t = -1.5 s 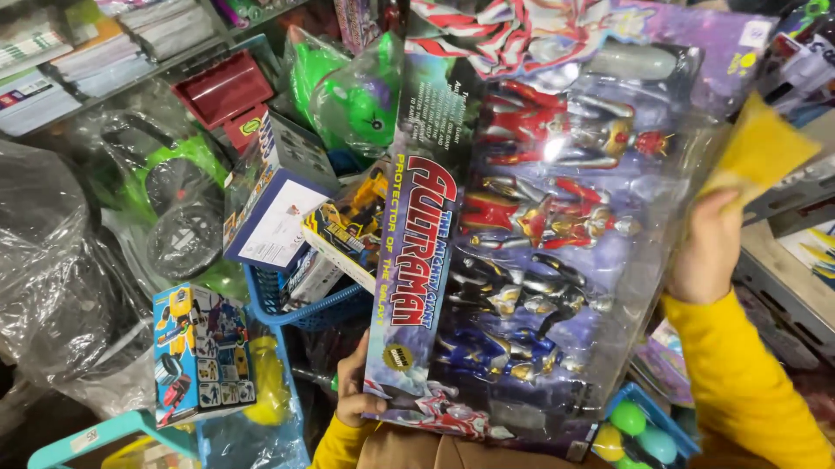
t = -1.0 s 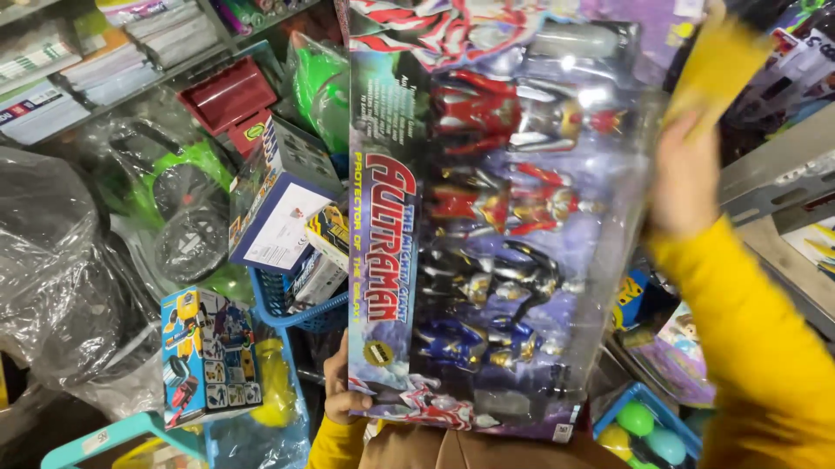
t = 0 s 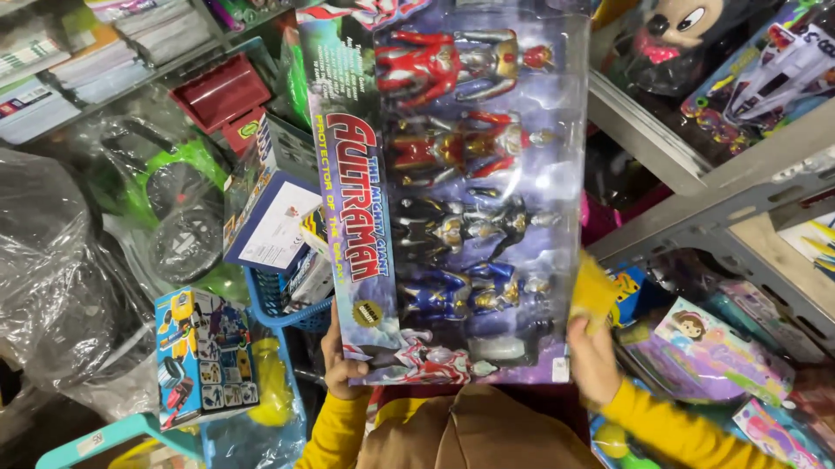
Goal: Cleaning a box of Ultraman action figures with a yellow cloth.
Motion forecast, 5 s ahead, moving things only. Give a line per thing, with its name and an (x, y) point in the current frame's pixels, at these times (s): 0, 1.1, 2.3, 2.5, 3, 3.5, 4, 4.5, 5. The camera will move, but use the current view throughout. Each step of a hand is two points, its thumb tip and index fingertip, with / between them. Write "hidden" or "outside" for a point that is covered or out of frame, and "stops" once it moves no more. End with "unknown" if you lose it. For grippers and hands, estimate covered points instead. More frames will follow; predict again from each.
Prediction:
Ultraman action figure box: (450, 189) (482, 234) (486, 255) (494, 249) (484, 250) (484, 253) (487, 249) stops
yellow cloth: (591, 293) (672, 131) (759, 231) (763, 207) (665, 226) (666, 197) (629, 214) (618, 216) (559, 259)
left hand: (357, 370)/(350, 291) (340, 328)/(315, 333) (309, 316)/(299, 294) (322, 311)/(302, 290) (331, 312)/(315, 290) (332, 305)/(322, 293) stops
right hand: (581, 316)/(565, 296) (630, 130)/(673, 93) (758, 249)/(780, 209) (714, 249)/(767, 211) (583, 265)/(586, 228) (585, 240)/(593, 190) (556, 266)/(583, 208) (548, 271)/(600, 212) (526, 293)/(542, 238)

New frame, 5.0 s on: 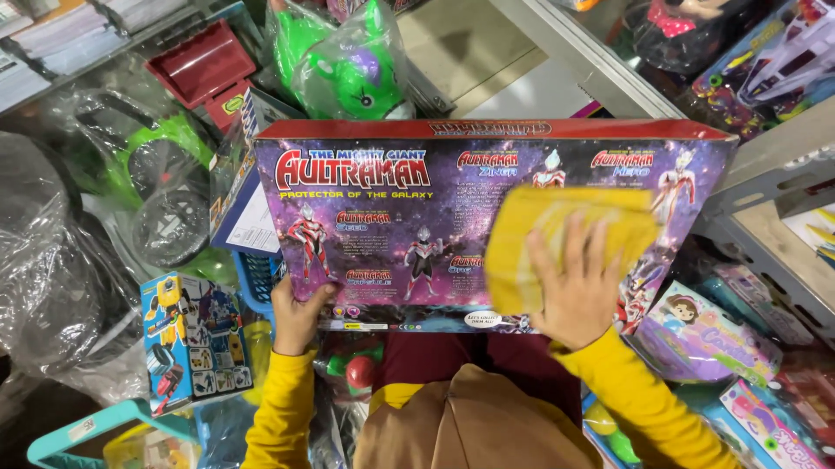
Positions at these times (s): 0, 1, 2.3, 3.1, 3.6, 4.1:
yellow cloth: (569, 245) (588, 169) (397, 214) (329, 270) (400, 193) (402, 230)
left hand: (331, 286)/(323, 278) (306, 284)/(314, 281) (291, 283)/(299, 255) (259, 290)/(299, 263) (264, 294)/(293, 263) (280, 285)/(292, 258)
right hand: (532, 278)/(552, 223) (534, 216)/(522, 165) (386, 254)/(346, 208) (342, 329)/(285, 297) (369, 244)/(343, 194) (402, 283)/(352, 250)

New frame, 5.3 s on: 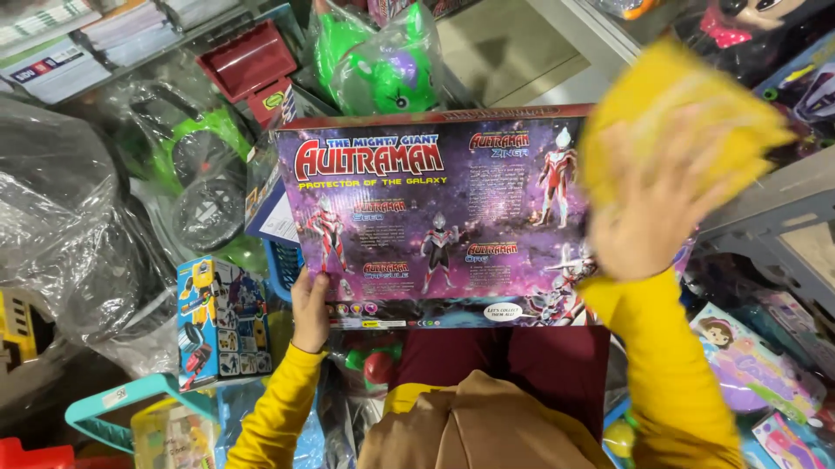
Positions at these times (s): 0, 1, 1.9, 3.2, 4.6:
yellow cloth: (678, 130) (382, 201) (390, 229) (666, 163) (698, 119)
left hand: (321, 272)/(328, 252) (300, 274)/(324, 251) (279, 281)/(323, 257) (315, 270)/(329, 257) (314, 266)/(329, 254)
right hand: (606, 178)/(614, 119) (394, 233)/(348, 197) (366, 271)/(330, 233) (553, 227)/(574, 173) (591, 179)/(604, 125)

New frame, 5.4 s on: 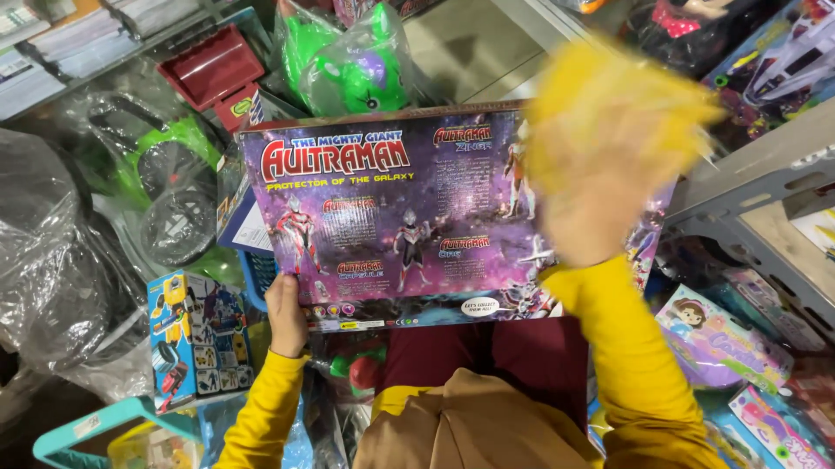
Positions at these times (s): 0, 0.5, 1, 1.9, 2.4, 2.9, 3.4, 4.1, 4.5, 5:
Ultraman action figure box: (467, 212) (469, 212) (464, 210) (467, 215) (471, 213) (476, 217) (484, 228) (490, 225) stops
yellow cloth: (620, 124) (620, 242) (611, 273) (577, 288) (632, 264) (588, 270) (538, 299) (544, 295) (528, 311) (547, 278)
left hand: (287, 277)/(305, 269) (288, 272)/(306, 268) (289, 273)/(305, 268) (288, 274)/(305, 265) (291, 275)/(308, 273) (299, 280)/(312, 273) (305, 281)/(316, 278) (308, 277)/(320, 277) (307, 278)/(322, 283) (289, 281)/(311, 275)
right hand: (551, 178)/(558, 121) (560, 279)/(564, 239) (562, 316)/(557, 274) (543, 324)/(552, 272) (554, 301)/(559, 256) (526, 304)/(530, 261) (521, 331)/(507, 291) (497, 338)/(507, 291) (493, 338)/(498, 297) (487, 330)/(480, 284)

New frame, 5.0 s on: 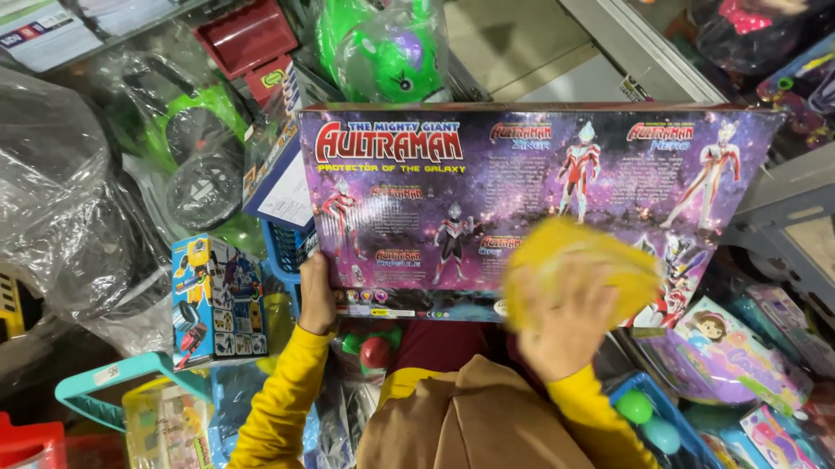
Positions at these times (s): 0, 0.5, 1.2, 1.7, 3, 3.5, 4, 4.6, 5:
Ultraman action figure box: (522, 212) (529, 208) (528, 208) (527, 210) (518, 207) (510, 206) stops
yellow cloth: (581, 271) (501, 264) (377, 295) (405, 247) (582, 254) (618, 263) (694, 161) (575, 134) (489, 122)
left hand: (315, 253)/(336, 249) (311, 257)/(332, 241) (267, 274)/(311, 232) (258, 279)/(306, 225) (347, 267)/(315, 221) (338, 260)/(337, 243) (340, 265)/(335, 245) (335, 270)/(322, 239) (305, 270)/(313, 240)
right hand: (512, 318)/(511, 271) (463, 307)/(451, 264) (390, 326)/(341, 304) (378, 309)/(330, 271) (514, 297)/(503, 258) (572, 299)/(565, 257) (614, 201)/(626, 143) (518, 198)/(501, 137) (423, 215)/(393, 161)

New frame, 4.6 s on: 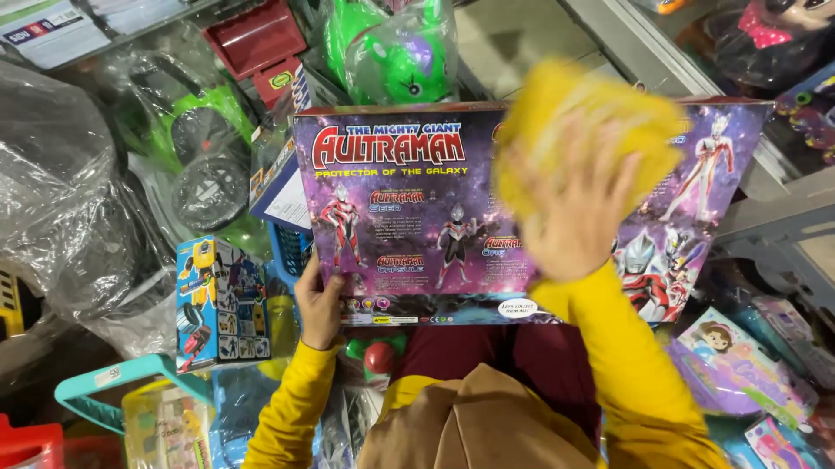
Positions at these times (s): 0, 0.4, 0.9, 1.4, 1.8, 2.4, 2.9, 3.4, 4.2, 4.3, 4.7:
yellow cloth: (587, 141) (501, 127) (348, 191) (413, 242) (458, 255) (403, 300) (667, 251) (599, 264) (552, 165) (539, 181) (571, 236)
left hand: (341, 271)/(329, 239) (311, 269)/(320, 240) (290, 286)/(326, 245) (286, 290)/(328, 238) (285, 283)/(324, 238) (292, 272)/(321, 233) (365, 279)/(341, 244) stops
right hand: (528, 203)/(513, 142) (431, 218)/(404, 163) (354, 225)/(300, 208) (404, 285)/(360, 252) (431, 312)/(399, 263) (409, 334)/(363, 319) (577, 274)/(613, 233) (566, 280)/(604, 245) (503, 201)/(531, 144) (507, 228)/(486, 189) (532, 275)/(516, 240)

